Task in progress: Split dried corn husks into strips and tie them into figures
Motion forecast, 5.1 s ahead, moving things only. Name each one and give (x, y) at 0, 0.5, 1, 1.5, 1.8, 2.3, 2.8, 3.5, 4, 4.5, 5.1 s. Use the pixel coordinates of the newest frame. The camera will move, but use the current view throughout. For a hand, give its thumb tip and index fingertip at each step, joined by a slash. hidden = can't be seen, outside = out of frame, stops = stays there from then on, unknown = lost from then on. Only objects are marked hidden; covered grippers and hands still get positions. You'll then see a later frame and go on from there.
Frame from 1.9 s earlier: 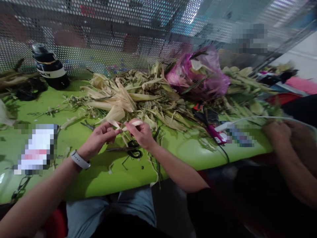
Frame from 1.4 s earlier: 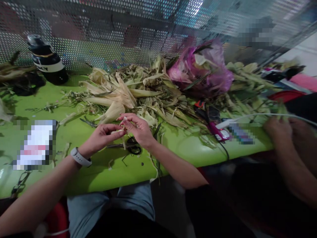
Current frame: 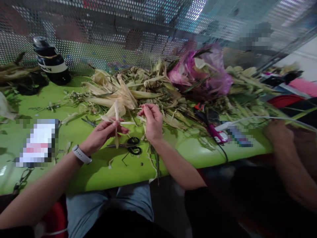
knotted pale corn husk strips: (118, 123) (107, 115) (116, 122) (120, 124) (120, 123) (114, 119) (116, 119) (117, 121) (117, 123) (117, 123) (120, 122)
left hand: (118, 123)/(123, 122) (114, 117)/(114, 112) (119, 127)/(122, 123) (123, 129)/(125, 128) (122, 128)/(121, 122) (116, 122)/(114, 117) (118, 121)/(115, 117) (120, 125)/(116, 122) (115, 125)/(117, 122) (115, 125)/(118, 123) (120, 124)/(121, 121)
right hand: (144, 107)/(141, 108) (116, 131)/(116, 131) (123, 124)/(120, 124) (126, 120)/(127, 117) (126, 119)/(127, 117) (125, 120)/(129, 118) (119, 126)/(120, 128) (119, 129)/(118, 129) (121, 127)/(120, 127) (121, 124)/(123, 126) (121, 123)/(122, 124)

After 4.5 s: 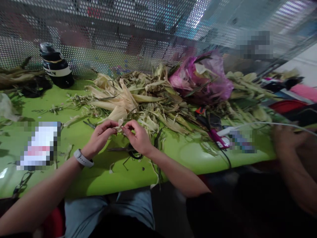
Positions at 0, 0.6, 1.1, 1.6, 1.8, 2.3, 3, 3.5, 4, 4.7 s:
left hand: (117, 130)/(120, 128) (122, 129)/(123, 125) (120, 133)/(120, 130) (121, 132)/(121, 123) (120, 130)/(121, 123) (122, 132)/(123, 124) (120, 129)/(118, 126) (120, 130)/(117, 127) (117, 126)/(112, 124) unknown

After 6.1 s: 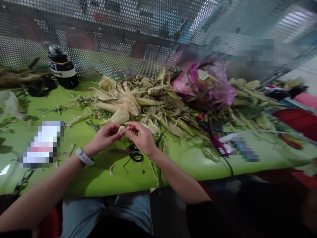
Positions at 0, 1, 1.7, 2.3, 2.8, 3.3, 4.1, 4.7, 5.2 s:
knotted pale corn husk strips: (122, 130) (126, 132) (125, 133) (123, 129) (125, 131) (126, 140) (128, 144) (127, 149) (129, 151)
left hand: (125, 134)/(123, 132) (127, 136)/(126, 132) (127, 136)/(127, 135) (125, 133)/(126, 130) (125, 134)/(127, 134) (130, 143)/(131, 141) (130, 150)/(126, 154) (130, 156)/(129, 162) (131, 151)/(129, 161)
right hand: (125, 132)/(123, 128) (129, 134)/(131, 127) (127, 130)/(129, 130) (128, 129)/(128, 126) (128, 131)/(125, 132) (125, 134)/(133, 139) (124, 135)/(132, 141) (122, 140)/(131, 144) (122, 141)/(133, 146)

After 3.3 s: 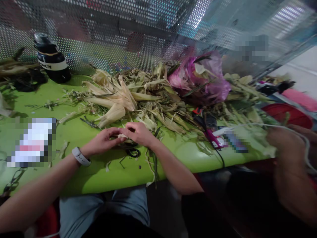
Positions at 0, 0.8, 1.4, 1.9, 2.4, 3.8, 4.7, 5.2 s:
knotted pale corn husk strips: (122, 136) (124, 140) (123, 145) (125, 148) (124, 136) (112, 123) (122, 126) (120, 135)
left hand: (126, 139)/(127, 137) (126, 146)/(122, 150) (126, 152)/(126, 158) (127, 148)/(126, 157) (123, 135)/(117, 145) (115, 120)/(118, 122) (124, 127)/(121, 135) (126, 139)/(121, 146)
right hand: (121, 130)/(129, 135) (120, 131)/(128, 137) (118, 136)/(127, 140) (118, 138)/(129, 142) (124, 128)/(132, 137) (111, 138)/(117, 143) (123, 122)/(121, 124) (119, 134)/(118, 132)

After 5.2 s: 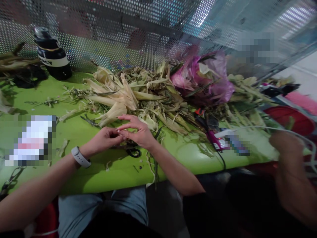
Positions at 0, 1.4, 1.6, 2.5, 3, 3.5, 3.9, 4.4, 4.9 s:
knotted pale corn husk strips: (121, 134) (118, 122) (117, 123) (123, 133) (121, 134) (122, 126) (118, 121) stops
left hand: (127, 138)/(122, 145) (121, 124)/(120, 127) (120, 123)/(118, 125) (127, 137)/(124, 139) (127, 141)/(124, 141) (123, 128)/(123, 130) (120, 125)/(122, 122) (120, 126)/(121, 122) (120, 126)/(119, 124)
right hand: (121, 133)/(119, 132) (121, 127)/(123, 133) (122, 126)/(125, 132) (124, 126)/(125, 122) (119, 134)/(123, 135) (132, 120)/(133, 122) (116, 134)/(115, 135) (112, 141)/(118, 145) (125, 124)/(131, 135)

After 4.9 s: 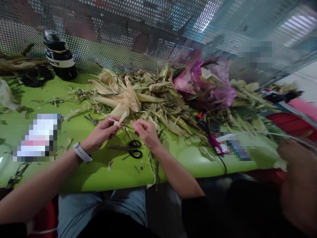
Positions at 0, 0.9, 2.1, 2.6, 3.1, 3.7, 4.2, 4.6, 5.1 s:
knotted pale corn husk strips: (120, 123) (124, 136) (123, 136) (123, 134) (124, 135) (123, 130) (125, 135) (124, 142) (122, 123)
left hand: (123, 126)/(122, 125) (130, 141)/(131, 140) (128, 143)/(128, 139) (127, 139)/(130, 135) (127, 140)/(126, 139) (128, 135)/(125, 137) (128, 140)/(131, 139) (129, 146)/(128, 149) (122, 122)/(125, 125)
right hand: (128, 125)/(133, 136) (124, 130)/(121, 127) (124, 132)/(123, 129) (124, 131)/(123, 130) (126, 127)/(126, 127) (126, 127)/(130, 134) (126, 130)/(132, 135) (122, 133)/(131, 140) (140, 122)/(143, 132)

